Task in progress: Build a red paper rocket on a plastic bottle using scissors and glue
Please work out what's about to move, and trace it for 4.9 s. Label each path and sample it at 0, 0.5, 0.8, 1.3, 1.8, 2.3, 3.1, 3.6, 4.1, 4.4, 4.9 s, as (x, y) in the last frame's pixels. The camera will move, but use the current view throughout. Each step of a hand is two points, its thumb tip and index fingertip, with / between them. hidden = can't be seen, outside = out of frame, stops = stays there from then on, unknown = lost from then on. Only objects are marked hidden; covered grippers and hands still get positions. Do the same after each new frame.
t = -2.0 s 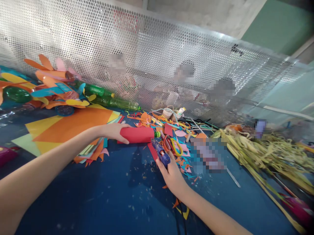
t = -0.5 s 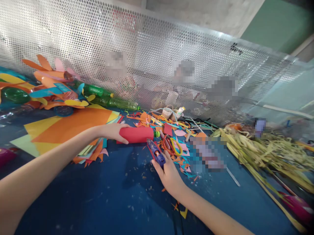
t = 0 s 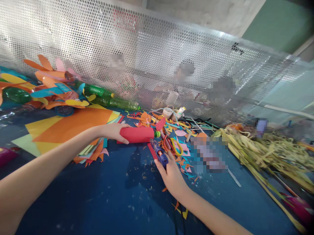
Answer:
blue hot glue gun: (159, 153) (182, 139) (179, 141) stops
red paper fin: (153, 152) (153, 152) (153, 152) (156, 155) (154, 156) (154, 161) (149, 156) (147, 153) (149, 152) stops
right hand: (156, 159)/(156, 157) (180, 145)/(182, 137) (182, 148)/(180, 140) (161, 148)/(158, 146) (157, 146)/(154, 143) (159, 151)/(162, 150) (152, 144)/(157, 141) (152, 141)/(153, 141) (151, 139)/(151, 141) stops

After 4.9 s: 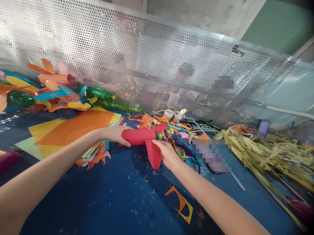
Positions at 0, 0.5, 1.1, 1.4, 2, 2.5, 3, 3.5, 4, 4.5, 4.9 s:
bottle wrapped in red paper: (139, 137) (139, 137) (138, 136) (139, 136) (148, 131) (150, 145) (144, 150) (144, 150) (146, 150) (145, 151) (142, 142)
red paper fin: (154, 154) (152, 153) (151, 153) (151, 153) (163, 150) (172, 148) (168, 152) (167, 153) (171, 149) (170, 151) (169, 137)
left hand: (130, 145)/(135, 129) (130, 145)/(134, 130) (129, 145)/(134, 130) (129, 146)/(135, 130) (141, 143)/(142, 122) (146, 131)/(148, 137) (147, 131)/(142, 121) (150, 135)/(143, 118) (146, 134)/(145, 129) (147, 146)/(145, 131) (146, 133)/(142, 122)
right hand: (152, 141)/(152, 143) (153, 139)/(152, 145) (152, 139)/(151, 145) (149, 140)/(150, 145) (170, 129)/(162, 132) (170, 129)/(164, 130) (166, 132)/(164, 132) (165, 133)/(162, 133) (169, 129)/(164, 130) (177, 125)/(165, 133) (173, 128)/(168, 135)

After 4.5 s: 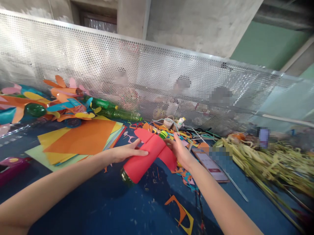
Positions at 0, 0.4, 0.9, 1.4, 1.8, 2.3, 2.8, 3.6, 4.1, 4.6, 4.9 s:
bottle wrapped in red paper: (144, 158) (142, 149) (140, 146) (143, 150) (144, 152) stops
red paper fin: (168, 158) (167, 145) (167, 138) (170, 141) (171, 143) (170, 142) (171, 141) (164, 140) stops
left hand: (146, 152)/(145, 139) (145, 141)/(142, 131) (144, 138)/(139, 128) (146, 143)/(143, 131) (147, 145)/(144, 136) (147, 145)/(144, 134) (148, 147)/(147, 136) (146, 147)/(144, 137) (145, 147)/(145, 140) (138, 139)/(142, 139) (140, 140)/(142, 139)
right hand: (173, 133)/(163, 140) (170, 136)/(166, 143) (180, 133)/(167, 136) (159, 144)/(155, 143) (158, 144)/(155, 145) (157, 145)/(156, 145) (157, 146)/(155, 141) (153, 151)/(155, 142) (153, 154)/(155, 143) (149, 159)/(157, 143) (149, 159)/(156, 142)

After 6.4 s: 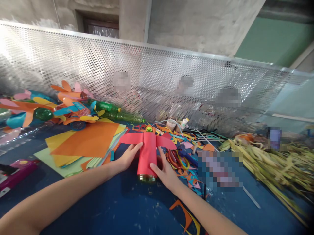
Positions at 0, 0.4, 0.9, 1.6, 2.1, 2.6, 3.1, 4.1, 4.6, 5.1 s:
bottle wrapped in red paper: (148, 155) (148, 155) (148, 156) (151, 161) (153, 165) (152, 168) (152, 169) (152, 150) (150, 147) (149, 145)
red paper fin: (165, 142) (167, 141) (168, 142) (178, 144) (181, 148) (182, 151) (183, 151) (173, 141) (168, 138) (164, 136)
left hand: (142, 143)/(144, 142) (142, 143)/(144, 141) (142, 143)/(144, 142) (144, 144)/(151, 145) (147, 146)/(155, 145) (145, 148)/(154, 145) (146, 150)/(153, 146) (151, 151)/(147, 140) (150, 150)/(146, 138) (149, 148)/(148, 139)
right hand: (152, 162)/(159, 145) (152, 163)/(160, 145) (159, 156)/(161, 143) (161, 158)/(163, 145) (162, 159)/(164, 145) (160, 165)/(159, 147) (158, 167)/(158, 149) (156, 154)/(163, 142) (154, 157)/(158, 144) (149, 170)/(162, 143)

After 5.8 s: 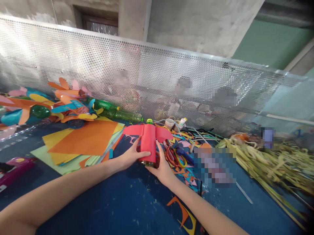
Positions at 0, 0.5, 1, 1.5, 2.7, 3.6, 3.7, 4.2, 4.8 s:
bottle wrapped in red paper: (148, 143) (142, 136) (135, 133) (142, 134) (146, 138) (134, 139) stops
red paper fin: (164, 134) (160, 136) (149, 139) (152, 144) (157, 151) (151, 149) (151, 149) (151, 149) hidden
orange paper sheet: (86, 139) (86, 139) (86, 139) (86, 139) (86, 139) (86, 139) (95, 142) (95, 137) (148, 146)
left hand: (150, 152)/(144, 136) (139, 139)/(138, 129) (133, 133)/(132, 124) (136, 142)/(139, 129) (157, 143)/(156, 142) unknown
right hand: (147, 165)/(159, 141) (147, 165)/(154, 144) (147, 166)/(149, 150) (148, 168)/(147, 153) (147, 173)/(144, 170) (145, 173)/(141, 174) (145, 173)/(141, 174) (145, 172)/(141, 174) (141, 217)/(130, 218)

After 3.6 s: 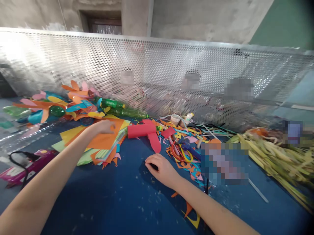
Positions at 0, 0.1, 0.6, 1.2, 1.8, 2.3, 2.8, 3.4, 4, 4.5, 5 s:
orange paper sheet: (102, 136) (102, 136) (101, 131) (147, 137) (151, 146) (146, 147) (150, 150) (150, 150) (150, 150) (151, 152) (153, 151)
right hand: (148, 164)/(145, 166) (148, 164)/(145, 166) (148, 164)/(145, 165) (143, 202)/(134, 202) (148, 176)/(146, 169) (161, 176)/(160, 175) (216, 153)/(219, 161) (214, 153)/(218, 162) (198, 157)/(193, 156) (163, 186)/(161, 178) (169, 177)/(168, 179)

